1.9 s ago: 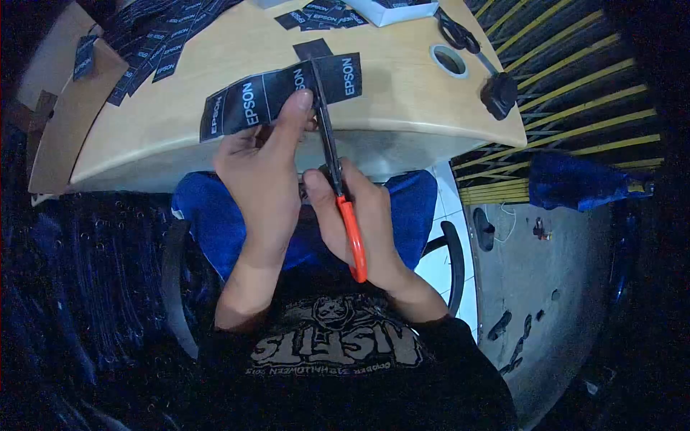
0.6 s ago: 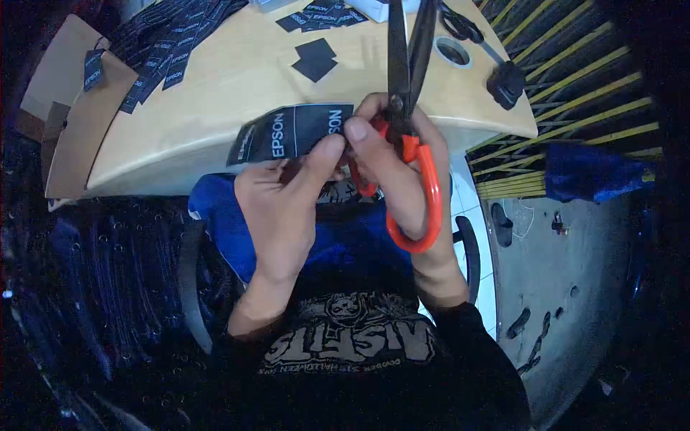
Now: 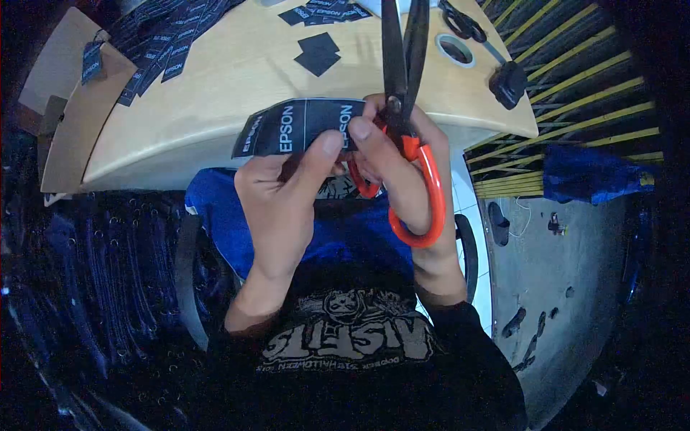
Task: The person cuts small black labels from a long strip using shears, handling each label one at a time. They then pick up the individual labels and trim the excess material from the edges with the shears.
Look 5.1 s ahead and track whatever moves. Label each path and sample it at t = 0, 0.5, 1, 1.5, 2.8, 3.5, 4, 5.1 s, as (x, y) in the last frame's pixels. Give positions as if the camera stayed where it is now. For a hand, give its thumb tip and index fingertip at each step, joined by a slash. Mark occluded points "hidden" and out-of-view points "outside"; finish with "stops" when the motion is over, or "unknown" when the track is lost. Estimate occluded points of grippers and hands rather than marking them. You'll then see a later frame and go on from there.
orange-handled shears: (401, 127) (427, 115) (398, 195) (359, 218) (351, 213) (350, 202) (351, 198) (348, 171)
black EPSON label strip: (299, 126) (298, 124) (295, 107) (294, 119) (280, 121) (283, 110) (285, 109) (279, 106)
left hand: (328, 133)/(332, 122) (309, 129)/(306, 121) (307, 108)/(302, 103) (312, 123)/(312, 122) (302, 128)/(295, 121) (301, 113)/(299, 111) (305, 112)/(301, 111) (311, 105)/(313, 106)
right hand: (357, 129)/(361, 129) (389, 106)/(386, 108) (359, 196)/(371, 182) (322, 220)/(338, 207) (304, 222)/(328, 182) (318, 194)/(332, 193) (314, 203)/(333, 195) (320, 170)/(335, 169)

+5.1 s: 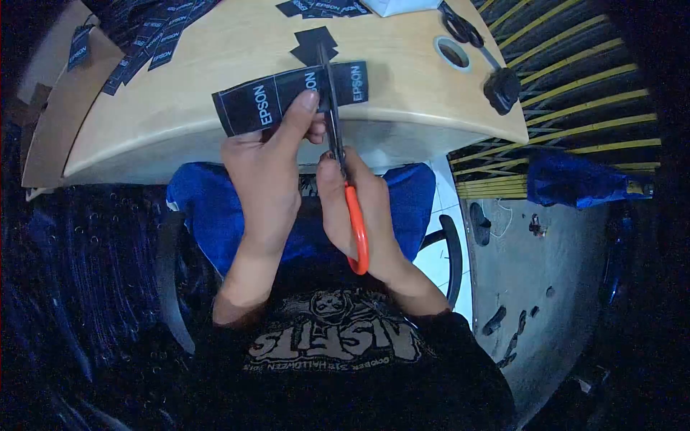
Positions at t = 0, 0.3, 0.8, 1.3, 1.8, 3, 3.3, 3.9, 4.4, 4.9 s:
orange-handled shears: (343, 170) (341, 163) (355, 154) (411, 144) (434, 126) (363, 200) (361, 198) (357, 196) (349, 196) (336, 182)
black EPSON label strip: (275, 99) (278, 93) (281, 101) (311, 125) (328, 110) (320, 85) (318, 85) (316, 80) (298, 83) (281, 79)
small black EPSON label: (350, 83) (345, 82) (333, 82) stops
small black EPSON label: hidden hidden hidden hidden hidden hidden hidden hidden (355, 72) (329, 63)
left hand: (310, 99)/(311, 101) (313, 96)/(315, 100) (313, 100)/(316, 103) (339, 141)/(338, 135) (308, 127)/(314, 126) (310, 107)/(318, 118) (309, 109)/(319, 119) (307, 99)/(315, 112) (300, 99)/(307, 112) (291, 90)/(300, 99)
right hand: (314, 168)/(328, 168) (320, 156)/(329, 166) (332, 146)/(333, 162) (372, 128)/(366, 127) (393, 113)/(392, 112) (313, 211)/(336, 180) (312, 205)/(334, 180) (315, 195)/(337, 179) (311, 196)/(331, 180) (304, 180)/(325, 175)

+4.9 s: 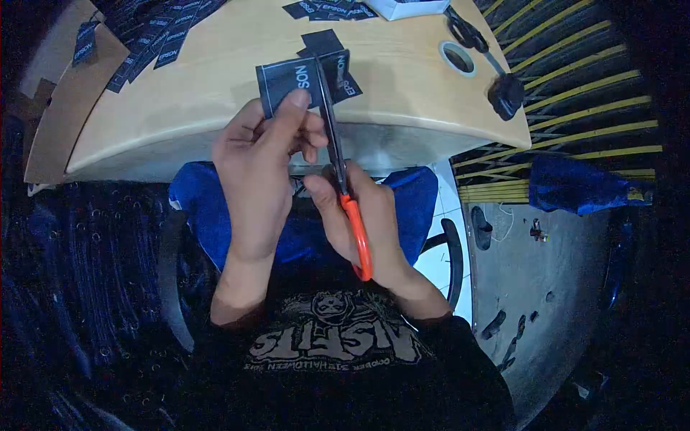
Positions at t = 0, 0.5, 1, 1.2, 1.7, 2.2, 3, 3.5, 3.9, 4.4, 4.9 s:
orange-handled shears: (342, 187) (365, 161) (437, 149) (438, 160) (426, 181) (360, 256) (349, 252) stops
black EPSON label strip: (289, 85) (296, 100) (332, 162) (323, 153) (317, 166) (318, 165) (312, 162) (313, 161) (314, 158) stops
small black EPSON label: (336, 68) (300, 78) stops
left hand: (299, 97)/(308, 106) (300, 112)/(301, 121) (337, 190)/(330, 176) (328, 177)/(323, 151) (323, 184)/(323, 177) (326, 182)/(323, 180) (317, 179)/(312, 176) (317, 177)/(316, 177) (327, 176)/(322, 173) (324, 169)/(322, 166) (326, 172)/(325, 166)
right hand: (310, 185)/(330, 181) (341, 168)/(344, 172) (369, 170)/(386, 123) (354, 166)/(379, 126) (346, 188)/(374, 148) (312, 283)/(337, 240) (300, 273)/(324, 239) (303, 268)/(328, 242) (307, 261)/(334, 240) (309, 251)/(331, 238) (311, 254)/(335, 233)

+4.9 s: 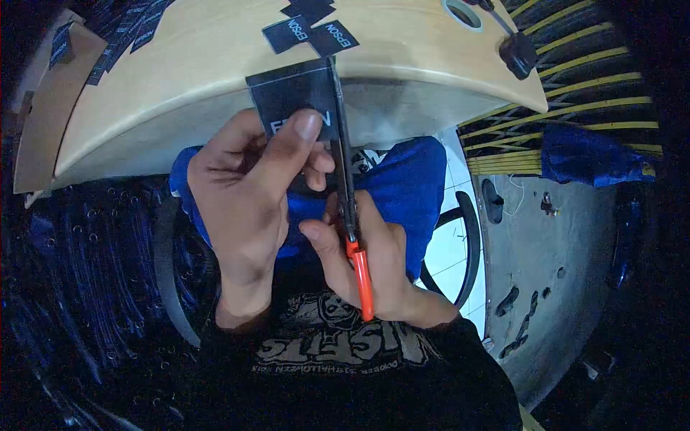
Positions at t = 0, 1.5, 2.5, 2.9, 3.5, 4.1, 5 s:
orange-handled shears: (350, 222) (440, 143) (364, 230) (361, 233) (362, 233) (367, 234) (358, 238)
black EPSON label strip: (293, 100) (322, 140) (310, 109) (307, 116) (309, 112) (317, 113) (297, 112)
left hand: (308, 120)/(309, 116) (340, 166)/(336, 148) (325, 135)/(312, 116) (326, 142)/(307, 125) (326, 142)/(310, 130) (336, 142)/(319, 129) (324, 141)/(305, 134)
right hand: (304, 231)/(333, 204) (359, 153)/(387, 111) (308, 269)/(331, 207) (302, 270)/(324, 207) (299, 267)/(330, 210) (302, 281)/(339, 211) (300, 263)/(335, 219)

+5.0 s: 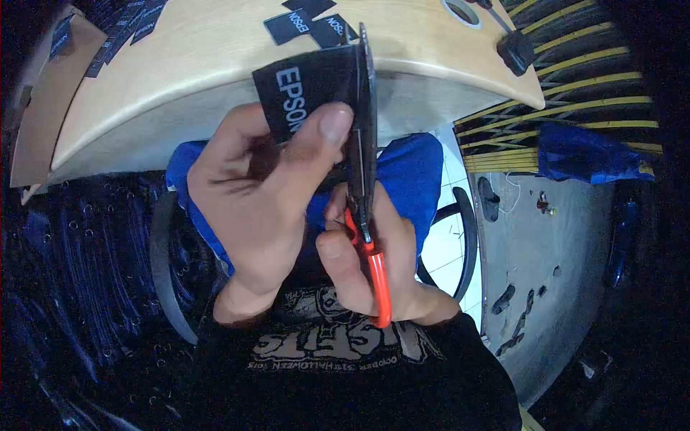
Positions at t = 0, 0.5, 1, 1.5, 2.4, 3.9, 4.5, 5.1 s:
orange-handled shears: (363, 221) (360, 212) (353, 204) (350, 206) (366, 178) (448, 148) (509, 132) (489, 119)
black EPSON label strip: (307, 92) (300, 80) (293, 72) (290, 76) (300, 55) hidden hidden hidden
small black EPSON label: (331, 30) (331, 30) (331, 30) (331, 30) (331, 30) (426, 115) (457, 89) (414, 91)
left hand: (334, 119)/(314, 114) (328, 101)/(310, 98) (317, 89)/(305, 87) (314, 97)/(304, 92) (302, 63)/(311, 67) (351, 130)/(389, 124) (383, 130)/(374, 90) (359, 97)/(346, 59)
right hand: (305, 247)/(340, 202) (310, 225)/(336, 201) (303, 216)/(332, 195) (299, 216)/(332, 195) (335, 199)/(354, 189) (412, 152)/(417, 140) (433, 115)/(462, 96) (405, 120)/(438, 85)

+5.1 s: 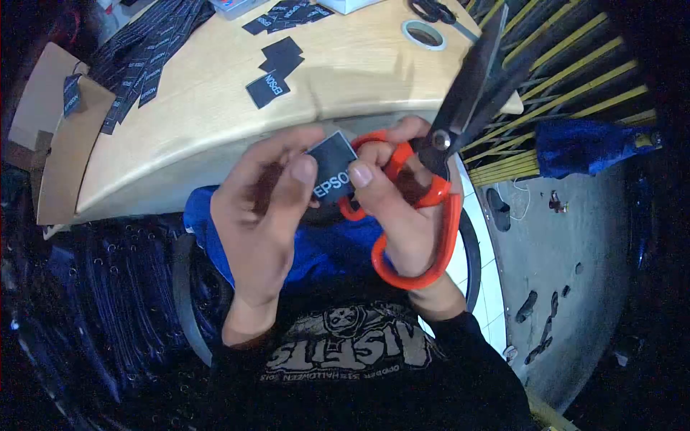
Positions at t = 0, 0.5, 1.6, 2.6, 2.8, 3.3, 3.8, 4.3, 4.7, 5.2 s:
orange-handled shears: (433, 157) (384, 214) (366, 243) (361, 239) (359, 240) (354, 240) (351, 239) (355, 233) (349, 233) (339, 230)
small black EPSON label: (332, 168) (296, 156) (307, 155) (300, 149) (296, 148) (286, 147) (281, 144) (290, 139) (285, 141) (274, 140)
left hand: (312, 166)/(303, 131) (308, 161)/(304, 145) (317, 171)/(306, 151) (310, 165)/(297, 144) (311, 161)/(298, 141) (300, 160)/(288, 141) (295, 158)/(286, 140) (291, 146)/(285, 126) (287, 140)/(283, 129) (270, 136)/(268, 126)
right hand: (355, 175)/(384, 136) (328, 256)/(350, 197) (310, 291)/(335, 213) (307, 285)/(333, 224) (307, 275)/(332, 226) (306, 265)/(333, 229) (302, 261)/(333, 227) (305, 253)/(334, 222) (299, 251)/(328, 223) (291, 246)/(321, 226)

